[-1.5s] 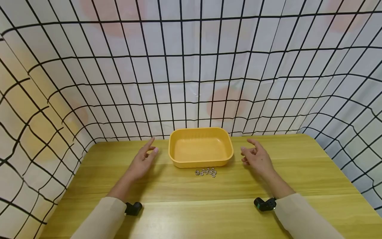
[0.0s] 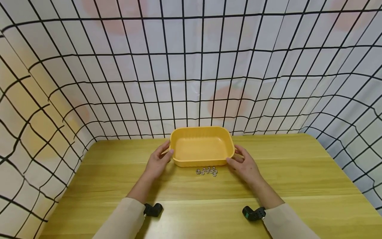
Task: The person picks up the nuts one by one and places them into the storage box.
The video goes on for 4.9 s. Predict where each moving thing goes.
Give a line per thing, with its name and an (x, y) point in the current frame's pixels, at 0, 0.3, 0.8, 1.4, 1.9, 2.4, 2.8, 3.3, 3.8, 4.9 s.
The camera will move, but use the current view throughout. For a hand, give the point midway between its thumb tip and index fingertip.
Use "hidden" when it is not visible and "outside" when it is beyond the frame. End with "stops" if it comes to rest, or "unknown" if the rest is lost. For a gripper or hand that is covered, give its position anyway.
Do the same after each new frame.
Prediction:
right hand: (233, 151) (231, 150) (228, 151) (229, 155) (223, 170) (219, 172) (217, 172) (218, 173) (218, 176) (216, 173)

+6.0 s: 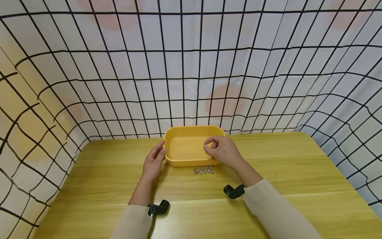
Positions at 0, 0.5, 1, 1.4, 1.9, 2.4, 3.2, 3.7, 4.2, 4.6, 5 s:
small silver nut: (204, 146) (198, 140) (194, 141) (194, 143) stops
right hand: (206, 147) (200, 141) (196, 141) (196, 142) (196, 145) (197, 142) (202, 137) (216, 153) (219, 171) (218, 174) (214, 174)

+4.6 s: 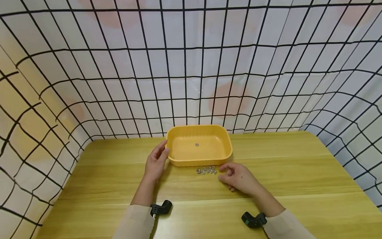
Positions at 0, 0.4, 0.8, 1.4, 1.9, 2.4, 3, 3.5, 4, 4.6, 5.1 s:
small silver nut: (215, 173) (215, 173) (214, 173) (210, 174) (210, 162) (206, 150) (200, 142) (198, 141) (197, 148) stops
right hand: (221, 174) (217, 174) (216, 176) (212, 176) (212, 164) (209, 152) (202, 144) (200, 142) (200, 142) (199, 138) (203, 142)

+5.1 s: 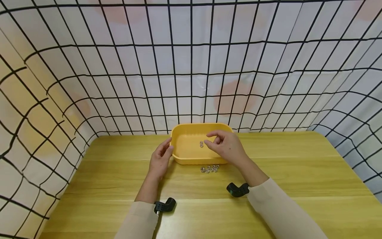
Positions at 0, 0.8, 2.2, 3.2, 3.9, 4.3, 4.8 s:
small silver nut: (217, 170) (217, 170) (215, 172) (214, 171) (215, 159) (213, 148) (206, 141)
right hand: (208, 140) (232, 155) (217, 174) (216, 175) (218, 162) (215, 149) (209, 143)

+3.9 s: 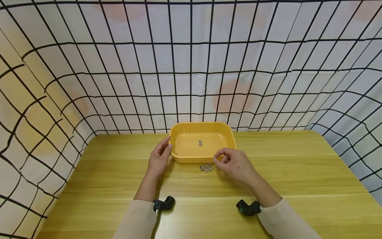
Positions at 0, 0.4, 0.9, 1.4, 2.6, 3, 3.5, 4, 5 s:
small silver nut: (214, 158) (212, 146) (206, 140) (201, 138) (197, 137) (196, 145) stops
right hand: (217, 161) (214, 148) (208, 142) (203, 139) (200, 138) (200, 138) (200, 137) (202, 133) (211, 158)

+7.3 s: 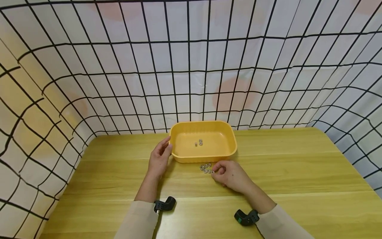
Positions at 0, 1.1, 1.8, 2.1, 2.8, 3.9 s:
small silver nut: (213, 172) (215, 159) (208, 144) (206, 140) (206, 136) (214, 150)
right hand: (214, 174) (217, 161) (211, 146) (209, 141) (208, 137) (208, 136)

